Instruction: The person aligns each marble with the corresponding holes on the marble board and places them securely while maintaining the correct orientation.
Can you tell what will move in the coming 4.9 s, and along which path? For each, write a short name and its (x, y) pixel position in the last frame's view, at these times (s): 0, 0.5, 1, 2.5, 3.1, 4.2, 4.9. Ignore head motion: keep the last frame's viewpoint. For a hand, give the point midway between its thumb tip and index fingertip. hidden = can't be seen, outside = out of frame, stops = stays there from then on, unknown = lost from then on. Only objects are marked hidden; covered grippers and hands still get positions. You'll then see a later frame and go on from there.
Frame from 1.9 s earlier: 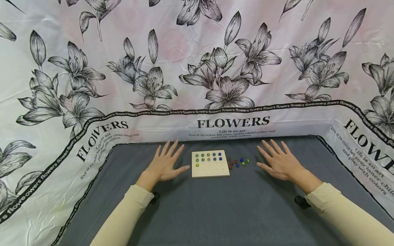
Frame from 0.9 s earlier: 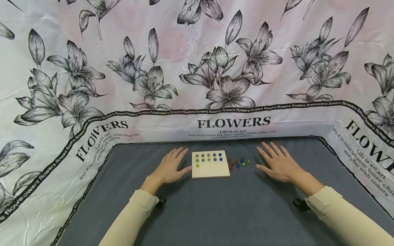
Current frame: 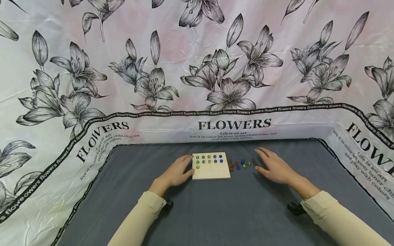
yellow-green glass marble: (249, 163) (249, 163) (249, 163) (249, 164) (249, 163) (246, 163) (233, 164)
right hand: (257, 158) (255, 157) (254, 156) (252, 162) (251, 163) (247, 164) (235, 164)

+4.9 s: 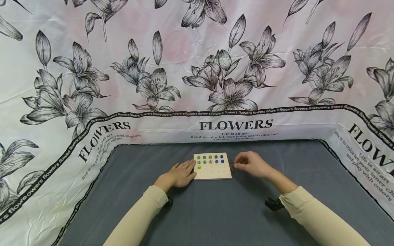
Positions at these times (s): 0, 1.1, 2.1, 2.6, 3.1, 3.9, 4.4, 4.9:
yellow-green glass marble: (235, 164) (220, 164) (209, 168) (204, 169) (200, 171) stops
right hand: (237, 164) (222, 165) (212, 168) (206, 170) stops

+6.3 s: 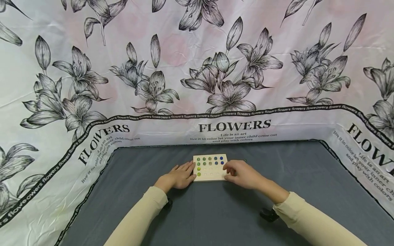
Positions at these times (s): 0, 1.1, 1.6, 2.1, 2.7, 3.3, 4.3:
right hand: (226, 173) (249, 155) (250, 154) (248, 157) (246, 159) (246, 160) (251, 159)

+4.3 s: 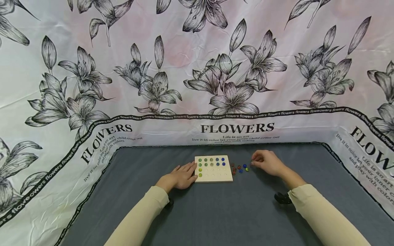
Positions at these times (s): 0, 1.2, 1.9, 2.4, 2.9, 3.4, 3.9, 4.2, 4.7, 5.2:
green glass marble: (252, 163) (248, 162) (242, 162) (237, 163) (232, 163) (226, 164) (219, 166) (216, 168) (213, 169) (210, 169)
right hand: (253, 161) (249, 163) (243, 163) (238, 164) (233, 164) (226, 165) (220, 168) (217, 169) (215, 169) (212, 169)

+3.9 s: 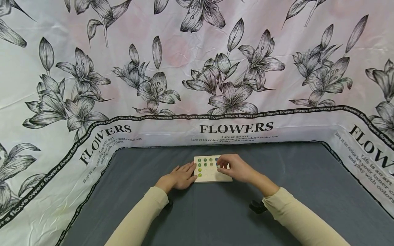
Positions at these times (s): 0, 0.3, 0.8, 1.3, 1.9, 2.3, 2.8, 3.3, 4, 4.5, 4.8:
green glass marble: (219, 166) (215, 168) (213, 169) (210, 168) (207, 169) stops
right hand: (219, 167) (217, 168) (214, 169) (211, 169) (209, 169) (208, 168) (208, 168) (208, 169) (216, 173) (228, 172) (235, 171)

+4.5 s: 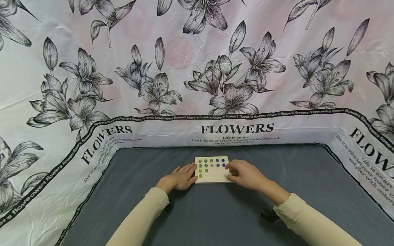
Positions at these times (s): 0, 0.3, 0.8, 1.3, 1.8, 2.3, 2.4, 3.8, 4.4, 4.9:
yellow glass marble: (247, 170) (247, 170) (247, 170) (247, 170) (248, 170) (248, 170) (248, 170) (247, 168) (239, 167) (233, 167)
right hand: (228, 173) (236, 172) (245, 170) (250, 168) (250, 168) (250, 170) (250, 170) (248, 167) (241, 167) (235, 168)

